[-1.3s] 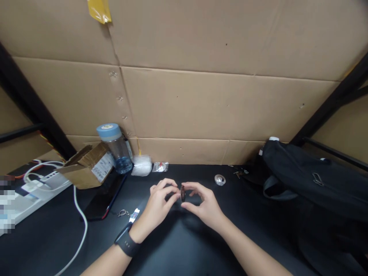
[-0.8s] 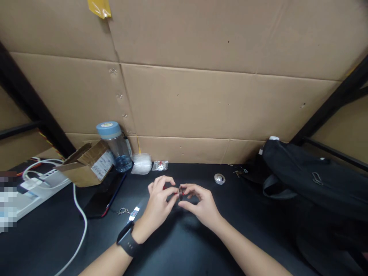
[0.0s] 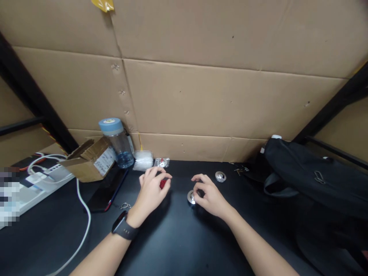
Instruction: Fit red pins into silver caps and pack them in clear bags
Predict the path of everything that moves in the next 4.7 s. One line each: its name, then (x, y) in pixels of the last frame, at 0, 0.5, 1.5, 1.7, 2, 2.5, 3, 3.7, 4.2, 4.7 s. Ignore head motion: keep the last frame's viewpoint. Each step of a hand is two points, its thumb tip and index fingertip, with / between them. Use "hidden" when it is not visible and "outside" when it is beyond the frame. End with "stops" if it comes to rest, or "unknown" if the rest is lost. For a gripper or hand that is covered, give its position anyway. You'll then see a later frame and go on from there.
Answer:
silver cap: hidden hidden (219, 176) (219, 176) (219, 174) (218, 172) (213, 170) (186, 186) stops
red pin: hidden hidden hidden hidden hidden hidden (168, 178) (180, 186) stops
left hand: (167, 180)/(170, 179) (164, 191)/(167, 190) (166, 185)/(167, 187) (166, 185)/(166, 187) (166, 185)/(166, 188) (166, 185)/(166, 188) (169, 177)/(169, 179) (182, 188)/(182, 184) (182, 187)/(183, 188) (180, 188)/(183, 189)
right hand: (195, 195)/(196, 198) (200, 195)/(201, 199) (222, 180)/(216, 175) (222, 179)/(216, 174) (222, 177)/(217, 172) (221, 175)/(216, 169) (214, 174)/(212, 168) (188, 195)/(188, 185) (186, 196)/(188, 184) (184, 197)/(188, 184)

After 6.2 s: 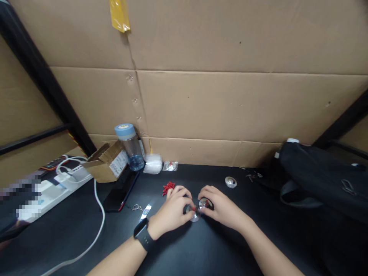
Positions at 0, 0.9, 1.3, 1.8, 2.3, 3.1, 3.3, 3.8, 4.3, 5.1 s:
silver cap: (194, 216) (193, 213) (193, 213) (192, 214) (194, 220) (191, 192) (191, 191) (195, 194) (196, 194) (219, 203)
silver cap: (204, 204) (204, 205) (205, 208) (205, 206) (206, 208) (207, 186) (204, 190) (197, 194) (197, 194) (219, 201)
red pin: (194, 211) (196, 209) (194, 210) (193, 212) (195, 217) (188, 191) (188, 190) hidden hidden hidden
red pin: (206, 204) hidden hidden hidden hidden (210, 187) (208, 190) (201, 194) (202, 195) (219, 200)
clear plastic bag: hidden (169, 162) (208, 187) (200, 189) (200, 189) (200, 189) (200, 189) (200, 189) (200, 189) (206, 191)
left hand: (196, 214)/(196, 212) (166, 170)/(168, 168) (204, 198)/(203, 189) (195, 211)/(194, 214) (196, 220)/(197, 222) (188, 191)/(188, 195) (188, 190)/(189, 192) (191, 193)/(191, 194) (192, 194)/(193, 194) (201, 211)/(209, 206)
right hand: (203, 209)/(200, 203) (206, 201)/(204, 200) (206, 204)/(205, 205) (210, 204)/(207, 208) (212, 206)/(211, 211) (212, 187)/(211, 190) (209, 189)/(208, 192) (200, 195)/(197, 188) (197, 203)/(197, 186) (219, 211)/(217, 203)

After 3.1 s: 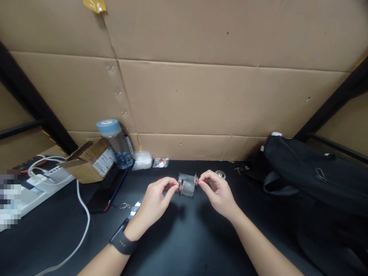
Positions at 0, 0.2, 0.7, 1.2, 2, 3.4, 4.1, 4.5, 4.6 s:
silver cap: (181, 187) (181, 186) (184, 189) (186, 188) (208, 196) hidden hidden hidden hidden
silver cap: (195, 180) (193, 184) (186, 189) (187, 188) (209, 194) hidden hidden hidden hidden
red pin: (199, 181) (197, 184) (190, 189) (191, 189) (208, 193) hidden hidden hidden hidden
left hand: (177, 186)/(177, 190) (178, 185)/(178, 187) (180, 188)/(181, 189) (181, 189)/(183, 189) (191, 205)/(199, 199) (187, 203)/(197, 200) (175, 195)/(186, 196) (182, 190)/(183, 192) (181, 189)/(182, 191)
right hand: (200, 181)/(200, 184) (198, 183)/(197, 186) (189, 190)/(186, 183) (186, 197)/(186, 181) (208, 203)/(206, 197) (196, 188)/(196, 185) (197, 185)/(194, 183) (196, 189)/(196, 191) (196, 188)/(196, 190)

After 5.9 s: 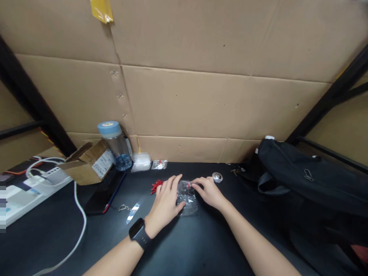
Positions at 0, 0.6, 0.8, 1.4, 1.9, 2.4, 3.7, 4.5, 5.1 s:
silver cap: hidden hidden hidden hidden (216, 176) (217, 175) (181, 188) (183, 191) (185, 216)
red pin: hidden hidden hidden hidden hidden hidden (178, 187) (182, 192) (188, 214)
clear plastic bag: (186, 187) (175, 168) stops
clear plastic bag: (189, 205) (182, 200) (182, 198) (188, 199) (185, 201) stops
left hand: (182, 200)/(183, 176) (185, 206)/(189, 206) (184, 207)/(188, 206) (185, 203)/(192, 197) (164, 193)/(166, 189) (168, 183)/(170, 185) (181, 188)/(182, 190) (181, 190)/(182, 192) (161, 187)/(162, 185)
right hand: (193, 184)/(191, 187) (180, 164)/(181, 162) (177, 169)/(178, 165) (205, 171)/(203, 163) (217, 180)/(214, 173) (219, 181)/(216, 173) (181, 201)/(183, 181) (186, 192)/(185, 195) (191, 212)/(193, 215)

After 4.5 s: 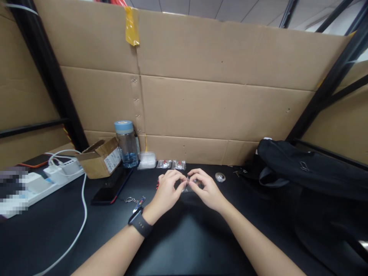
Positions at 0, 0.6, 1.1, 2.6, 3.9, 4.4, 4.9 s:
silver cap: (188, 182) (190, 207) (190, 214) (190, 214) (190, 214) (192, 214) (191, 204)
silver cap: hidden hidden (218, 177) (185, 182) (199, 191) (204, 206) (207, 206)
red pin: (187, 182) (193, 205) (191, 213) (191, 213) (191, 213) (191, 211) (189, 203)
red pin: hidden hidden hidden (182, 181) (202, 189) (205, 201) (208, 203)
left hand: (186, 182)/(187, 184) (165, 182)/(167, 181) (169, 180)/(169, 183) (186, 181)/(186, 183) (186, 191)/(189, 192) (194, 214)/(195, 216) (190, 200)/(190, 205)
right hand: (191, 183)/(189, 186) (195, 204)/(197, 206) (215, 181)/(212, 172) (185, 191)/(186, 178) (201, 187)/(204, 191) (208, 201)/(210, 205) (212, 206)/(207, 206)

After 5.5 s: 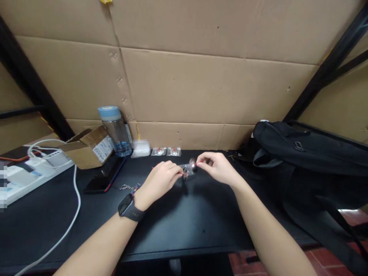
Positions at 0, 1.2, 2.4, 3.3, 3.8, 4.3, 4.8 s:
silver cap: (185, 175) (180, 165) (198, 170) (198, 177) (192, 173) hidden hidden
silver cap: (193, 164) (182, 164) (199, 169) (198, 176) (193, 172) hidden hidden
red pin: (183, 174) (177, 165) hidden hidden hidden hidden hidden
red pin: (196, 164) (185, 164) (202, 168) (200, 175) (194, 171) hidden hidden
left hand: (181, 175)/(182, 176) (178, 164)/(179, 165) (186, 187)/(192, 182) (187, 193)/(196, 186) (186, 193)/(195, 186) (185, 192)/(193, 186) (177, 181)/(187, 177)
right hand: (199, 165)/(198, 167) (185, 165)/(185, 166) (202, 176)/(200, 171) (199, 182)/(200, 178) (196, 177)/(195, 172) (189, 171)/(192, 164) (195, 168)/(192, 161)

